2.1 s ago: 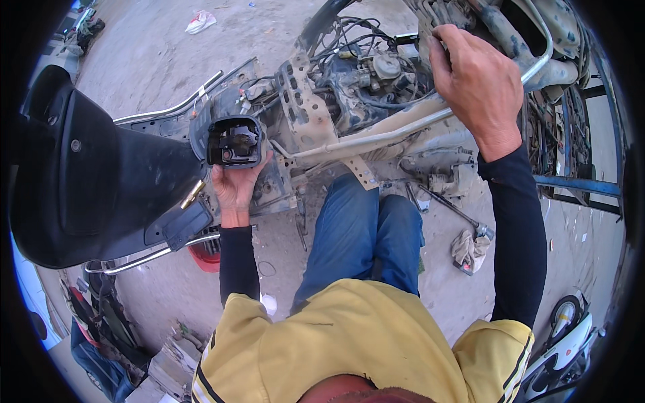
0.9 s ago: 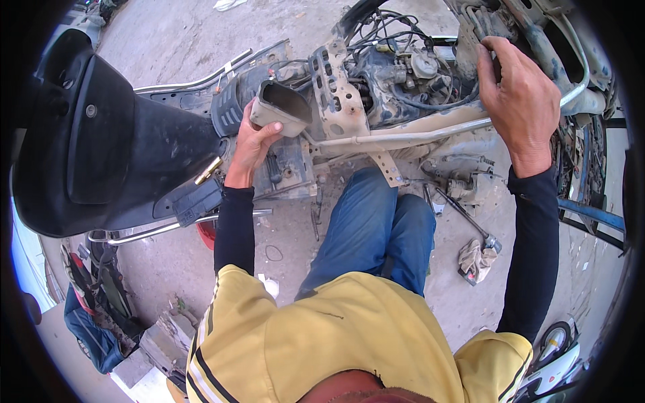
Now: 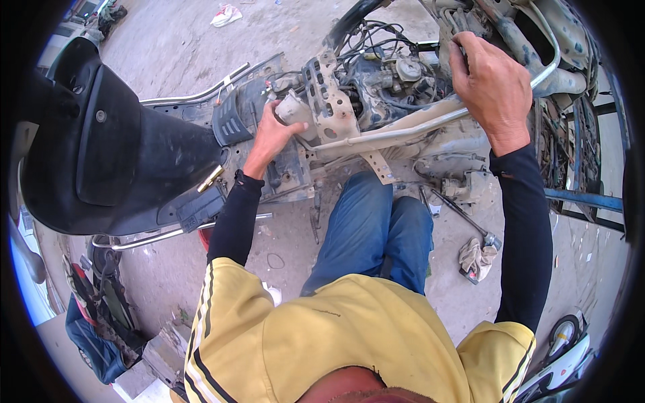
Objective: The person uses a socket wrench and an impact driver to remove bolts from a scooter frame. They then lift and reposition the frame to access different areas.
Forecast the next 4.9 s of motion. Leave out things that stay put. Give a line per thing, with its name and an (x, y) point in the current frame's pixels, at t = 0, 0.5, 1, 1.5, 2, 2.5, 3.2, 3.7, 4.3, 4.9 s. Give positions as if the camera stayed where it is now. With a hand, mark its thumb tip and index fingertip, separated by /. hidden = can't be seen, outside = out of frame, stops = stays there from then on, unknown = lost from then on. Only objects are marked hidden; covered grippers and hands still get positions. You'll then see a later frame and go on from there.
grey metal valve cover: (295, 114) (299, 116) (308, 111) (309, 106) hidden hidden hidden hidden (313, 118) (313, 118)
left hand: (305, 124)/(279, 103) (310, 133)/(285, 104) (322, 129)/(301, 89) (327, 128)/(302, 85) (326, 117)/(314, 88) (330, 120)/(326, 95) (334, 116)/(331, 94) (336, 116)/(335, 85) (247, 126)/(246, 117) (211, 178)/(210, 175)

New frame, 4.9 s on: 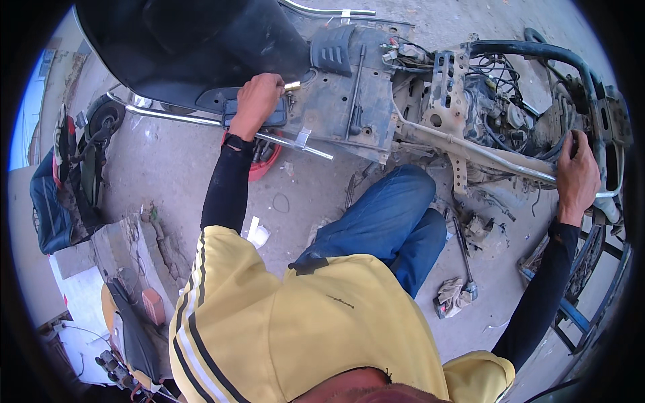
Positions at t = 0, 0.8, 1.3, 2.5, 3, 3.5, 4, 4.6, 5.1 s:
small metal bolt: hidden hidden hidden (385, 93) (425, 93) hidden hidden hidden hidden
left hand: (281, 89)/(280, 86) (277, 86)/(278, 84) (287, 92)/(286, 89) (380, 92)/(379, 83) (425, 98)/(427, 88) (434, 100)/(441, 94) (433, 97)/(439, 91) (434, 99)/(441, 91) (431, 97)/(435, 93)

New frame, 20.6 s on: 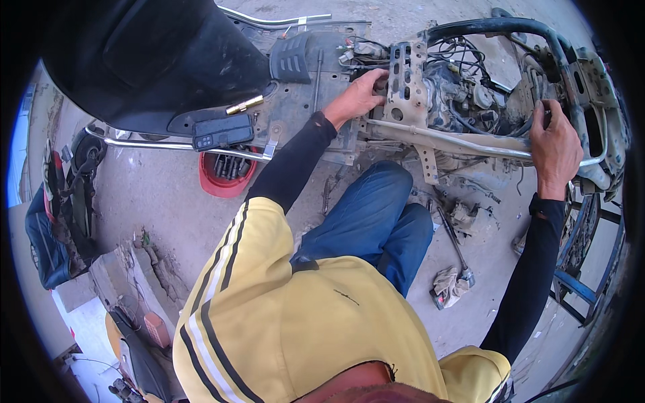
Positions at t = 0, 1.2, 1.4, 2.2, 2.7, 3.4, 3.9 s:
left hand: (384, 97)/(389, 77) (259, 115)/(255, 102) (257, 111)/(250, 103) (380, 83)/(383, 78) (381, 82)/(384, 79) (385, 85)/(382, 85) (380, 84)/(379, 84)

